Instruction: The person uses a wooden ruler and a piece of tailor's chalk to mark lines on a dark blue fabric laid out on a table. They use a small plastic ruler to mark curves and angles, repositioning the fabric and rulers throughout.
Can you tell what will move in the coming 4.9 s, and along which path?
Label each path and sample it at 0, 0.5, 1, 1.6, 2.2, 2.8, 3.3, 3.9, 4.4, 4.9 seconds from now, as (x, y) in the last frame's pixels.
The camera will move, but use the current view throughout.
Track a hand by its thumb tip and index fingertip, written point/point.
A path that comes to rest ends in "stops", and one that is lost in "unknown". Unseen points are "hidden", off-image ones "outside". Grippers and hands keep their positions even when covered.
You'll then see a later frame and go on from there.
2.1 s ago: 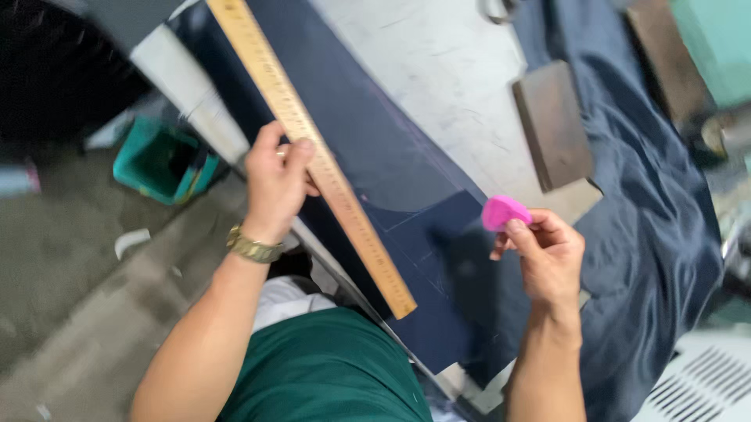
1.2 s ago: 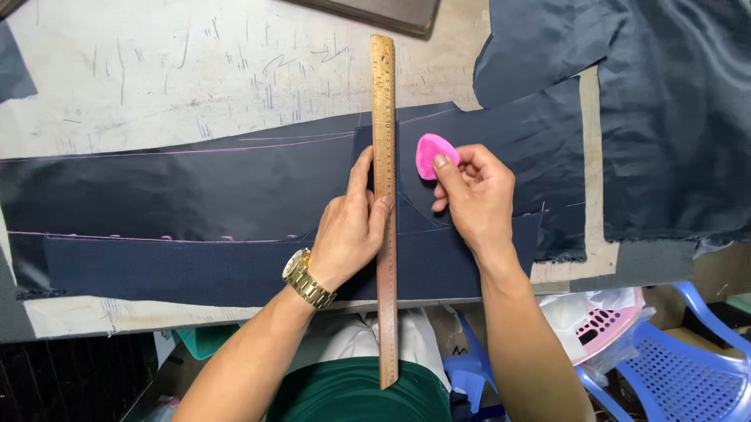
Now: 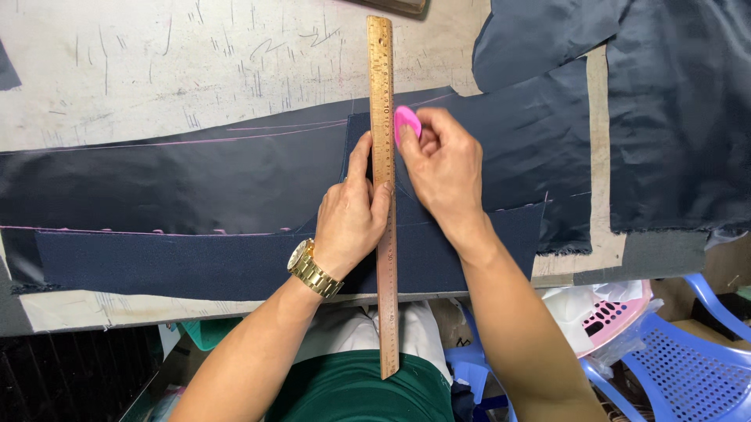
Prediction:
wooden ruler: (385, 197) (388, 199) (390, 199) (395, 203) (394, 205) (404, 212) (405, 221) (413, 219) (427, 228) (426, 228)
pink tailor's chalk: (406, 124) (424, 157) (408, 155) (415, 171) (441, 184) (415, 174) (435, 194) (420, 192) (442, 198) (463, 208)
left hand: (382, 184)/(368, 134) (386, 188)/(367, 137) (387, 191)/(368, 138) (389, 193)/(364, 146) (389, 194)/(357, 151) (396, 203)/(357, 168) (397, 213)/(358, 179) (407, 212)/(364, 186) (416, 218)/(402, 215) (417, 221)/(404, 221)
right hand: (405, 130)/(407, 123) (426, 161)/(431, 151) (410, 155)/(413, 147) (418, 174)/(420, 161) (444, 188)/(451, 175) (416, 177)/(419, 161) (436, 196)/(438, 181) (423, 195)/(422, 180) (446, 199)/(440, 185) (462, 212)/(454, 203)

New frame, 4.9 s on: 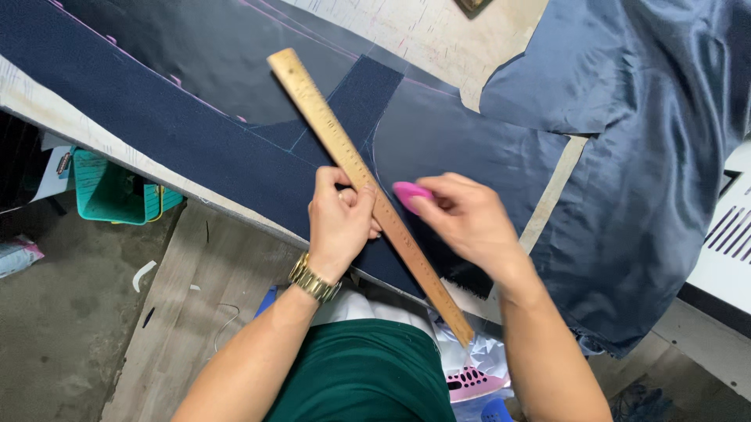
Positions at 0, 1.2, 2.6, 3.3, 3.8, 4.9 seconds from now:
wooden ruler: (371, 198) (324, 194) (335, 197) (332, 197) (322, 189) (304, 181)
pink tailor's chalk: (412, 195) (520, 235) (486, 235) (457, 228) (450, 226) (411, 202)
left hand: (367, 186)/(356, 182) (359, 208)/(338, 209) (361, 206)/(343, 211) (361, 205)/(344, 211) (357, 202)/(341, 206) (349, 198)/(331, 200)
right hand: (409, 198)/(407, 187) (514, 237)/(513, 229) (494, 241)/(486, 232) (465, 233)/(459, 224) (459, 229)/(455, 223) (411, 209)/(412, 201)

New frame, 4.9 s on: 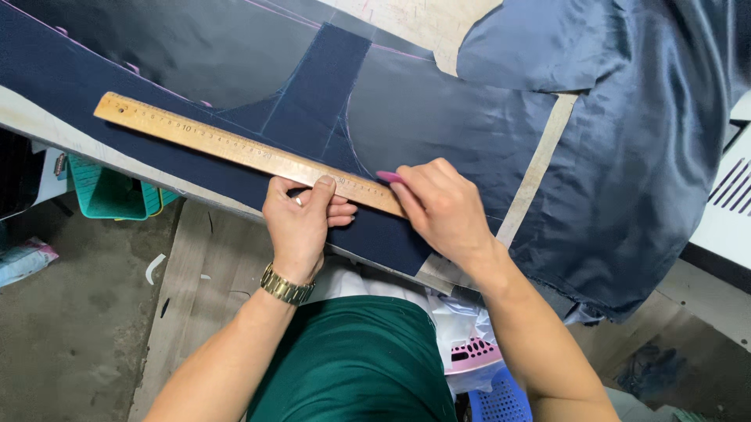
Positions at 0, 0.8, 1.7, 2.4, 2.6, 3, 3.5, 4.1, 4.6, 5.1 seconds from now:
wooden ruler: (279, 163) outside stops
pink tailor's chalk: (390, 177) (325, 118) (299, 14) (286, 26) (276, 33) (288, 33) (270, 50) (248, 55) (258, 65) (240, 73)
left hand: (329, 177)/(312, 181) outside (301, 28)/outside (282, 39)/(287, 6) (272, 46)/(276, 12) (284, 48)/(291, 13) (266, 64)/(272, 30) (247, 69)/(252, 30) (249, 74)/(262, 49) (225, 83)/(239, 64)
right hand: (390, 184)/(391, 176) (325, 123)/(324, 111) (319, 24)/(320, 35) (317, 25)/(316, 35) (302, 45)/(302, 55) (304, 47)/(305, 56) (290, 63)/(293, 74) (287, 80)/(286, 91) (272, 84)/(273, 97) (250, 96)/(250, 110)

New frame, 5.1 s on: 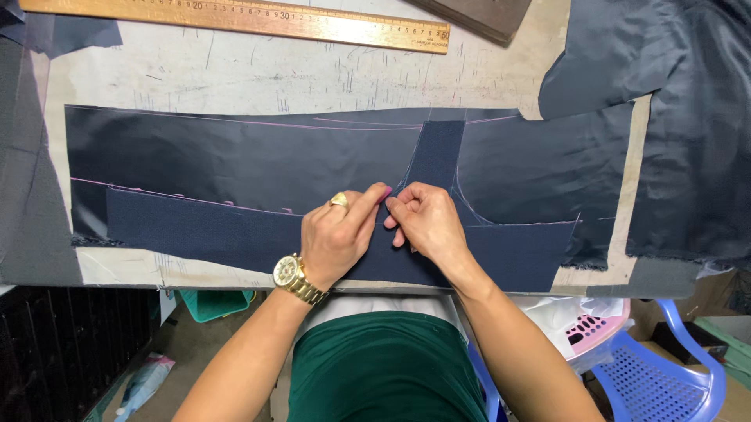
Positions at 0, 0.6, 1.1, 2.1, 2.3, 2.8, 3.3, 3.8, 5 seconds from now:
pink tailor's chalk: (386, 192) (356, 199) (369, 202) (333, 215) (326, 218) (424, 242) (509, 280) (514, 260) (431, 256)
matte navy fabric pattern piece: (390, 256) (390, 256) (390, 256) (390, 256) (390, 256) (390, 256) (395, 264) outside (298, 0)
large navy satin fabric: (692, 82) (692, 82) (692, 82) (692, 82) (692, 82) (692, 82) (692, 82) (692, 82) outside
left hand: (375, 204)/(385, 187) (347, 210)/(357, 189) (358, 213)/(370, 195) (341, 227)/(357, 212) (304, 225)/(326, 213) (362, 240)/(344, 209) (395, 247)/(382, 269) outside outside
right hand: (390, 204)/(391, 214) (384, 211)/(385, 222) (371, 212)/(371, 224) (347, 258)/(351, 246) (343, 264)/(344, 249) (426, 242)/(414, 242) (503, 285)/(496, 275) (512, 263)/(507, 254) (420, 257)/(421, 247)

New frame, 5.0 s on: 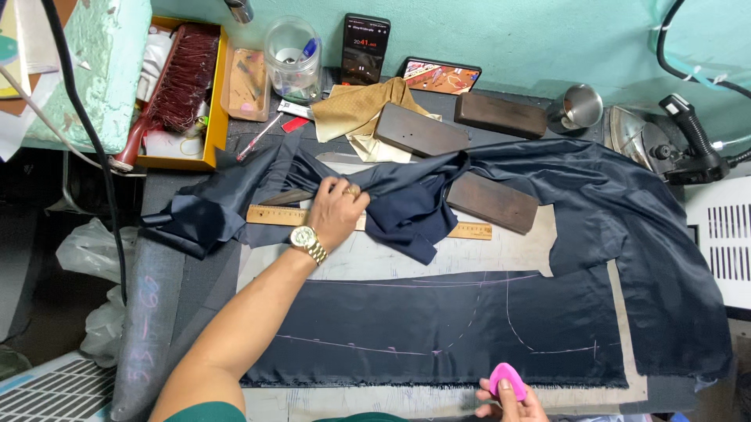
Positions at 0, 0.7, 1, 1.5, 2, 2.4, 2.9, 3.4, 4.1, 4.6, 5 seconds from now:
pink tailor's chalk: (507, 381) (517, 388) (525, 408) (530, 412) (554, 415) (583, 418) (549, 408) (574, 361) (565, 343) (546, 292) (538, 285)
small clear plastic ruler: hidden hidden hidden hidden hidden (555, 265) (446, 401) (432, 294) (500, 307) (510, 317) (511, 313)
large navy satin fabric: (610, 205) (679, 274) stops
grey rectangular weight block: (422, 131) (416, 128) hidden hidden hidden (406, 151) stops
left hand: (352, 197)/(360, 203) (442, 134)/(453, 130) (445, 119)/(446, 115) (438, 126)/(444, 119) (463, 132)/(469, 129) (599, 276)/(661, 301) (477, 403)/(491, 387) (452, 294)/(465, 285) (496, 295)/(494, 278) (512, 329)/(513, 293) (516, 328)/(514, 290)
right hand: (500, 383)/(495, 374) (513, 385)/(501, 381) (519, 402)/(501, 401) (522, 408)/(503, 406) unknown

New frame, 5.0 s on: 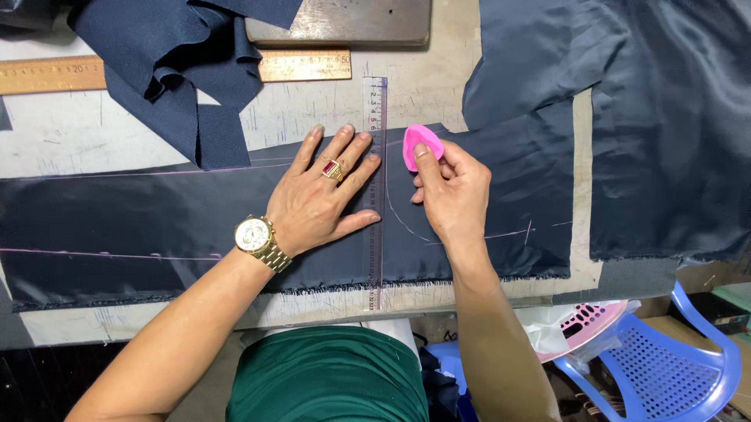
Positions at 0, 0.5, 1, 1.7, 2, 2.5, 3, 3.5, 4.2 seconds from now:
pink tailor's chalk: (421, 145) (410, 141) (399, 129) (428, 207) (417, 205) (383, 211) (402, 224) (398, 229) (403, 191)
small clear plastic ruler: (374, 193) (374, 192) (372, 191) (367, 201) (365, 205) (366, 215) (349, 214) (226, 154) (257, 135)
left hand: (382, 215)/(380, 157) (382, 213)/(380, 156) (381, 212)/(379, 155) (370, 219)/(371, 202) (352, 221)/(359, 198) (332, 212)/(324, 185) (341, 228)/(339, 195) (254, 157)/(268, 151) (287, 140)/(304, 122)
right hand: (419, 148)/(418, 141) (407, 144)/(417, 128) (397, 135)/(411, 117) (436, 211)/(431, 212) (425, 209)/(421, 211) (395, 213)/(387, 215) (407, 227)/(399, 230) (391, 231)/(393, 230) (399, 195)/(402, 193)

